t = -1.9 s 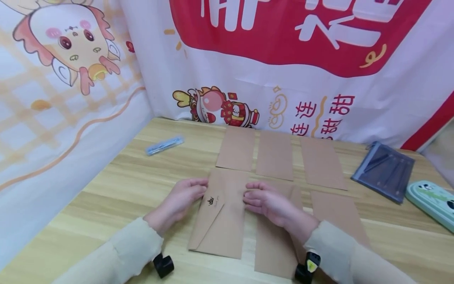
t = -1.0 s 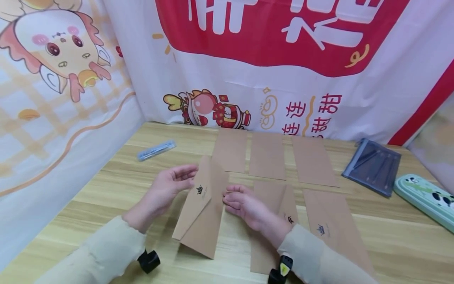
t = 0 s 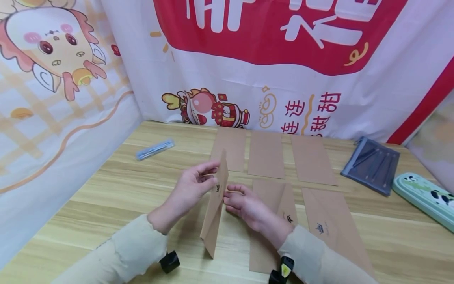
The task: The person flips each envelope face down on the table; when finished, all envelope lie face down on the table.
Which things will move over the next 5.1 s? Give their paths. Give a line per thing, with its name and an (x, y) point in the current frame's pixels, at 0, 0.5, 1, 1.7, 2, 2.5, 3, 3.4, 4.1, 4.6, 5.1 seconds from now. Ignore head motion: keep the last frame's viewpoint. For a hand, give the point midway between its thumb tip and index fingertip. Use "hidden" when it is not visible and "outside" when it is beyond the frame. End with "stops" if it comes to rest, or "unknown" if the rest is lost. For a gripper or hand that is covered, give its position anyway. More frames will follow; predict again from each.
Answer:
brown paper envelope: (215, 203) (217, 204) (216, 204) (220, 202) (215, 201) (214, 191) (216, 189) (216, 197) (215, 210) (216, 212) (218, 213)
left hand: (215, 171) (218, 172) (215, 171) (220, 171) (216, 166) (187, 181) (193, 183) (194, 191) (195, 208) (196, 205) (229, 191)
right hand: (222, 193) (224, 185) (208, 185) (219, 185) (226, 184) (234, 181) (235, 184) (235, 195) (233, 209) (233, 209) (260, 191)

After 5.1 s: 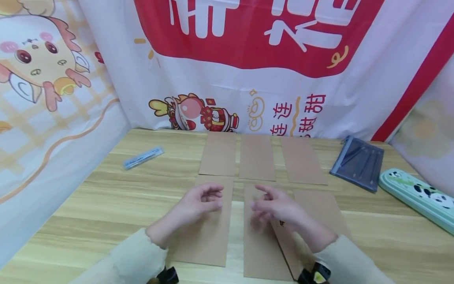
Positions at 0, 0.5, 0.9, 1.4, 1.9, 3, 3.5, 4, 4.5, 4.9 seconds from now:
brown paper envelope: (267, 227) (267, 227) (267, 227) (268, 225) (252, 223) (241, 218) (251, 220) (250, 220) (250, 218) (253, 216)
left hand: (219, 195) (240, 199) (243, 203) (244, 202) (230, 194) (235, 182) (249, 182) (248, 181) (245, 181) (250, 182)
right hand: (250, 194) (282, 196) (285, 199) (285, 196) (271, 194) (248, 196) (254, 191) (242, 198) (240, 199) (251, 198)

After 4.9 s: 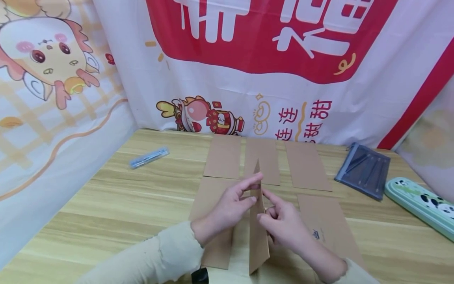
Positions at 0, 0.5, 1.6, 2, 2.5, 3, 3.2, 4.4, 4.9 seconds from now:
brown paper envelope: (258, 219) (251, 203) (262, 202) (266, 216) (265, 225) (265, 227) stops
left hand: (256, 185) (239, 175) (233, 192) (237, 204) (237, 214) (237, 218) (234, 218) (277, 193) (293, 204)
right hand: (256, 201) (263, 193) (279, 201) (281, 215) (280, 225) (278, 226) (278, 226) (331, 200) (349, 216)

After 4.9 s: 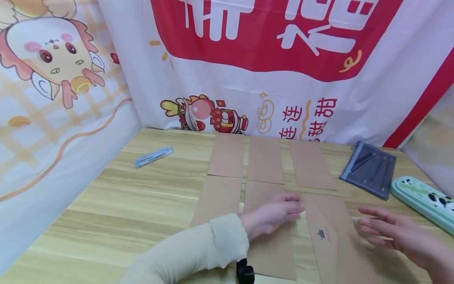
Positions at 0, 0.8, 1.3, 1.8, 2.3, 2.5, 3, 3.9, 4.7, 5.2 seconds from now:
brown paper envelope: (335, 238) (332, 238) (330, 233) (317, 230) (310, 228) (311, 227) (317, 227) (323, 225) (328, 224) (324, 211)
left hand: (298, 203) (306, 212) (303, 207) (291, 200) (292, 192) (296, 191) (314, 189) (320, 188) (322, 191) (302, 185)
right hand: (354, 215) (349, 220) (347, 216) (329, 211) (314, 210) (312, 209) (313, 210) (315, 204) (324, 205) (334, 195)

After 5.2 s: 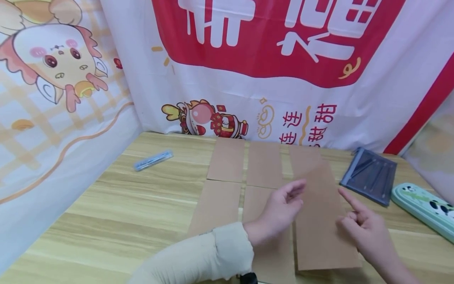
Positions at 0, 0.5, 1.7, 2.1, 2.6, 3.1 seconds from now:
brown paper envelope: (323, 216) (325, 202) (331, 225) (333, 235) (332, 240) (333, 240)
left hand: (301, 190) (289, 190) (298, 208) (298, 221) (301, 229) (304, 225)
right hand: (333, 201) (347, 195) (347, 216) (348, 225) (348, 235) (350, 235)

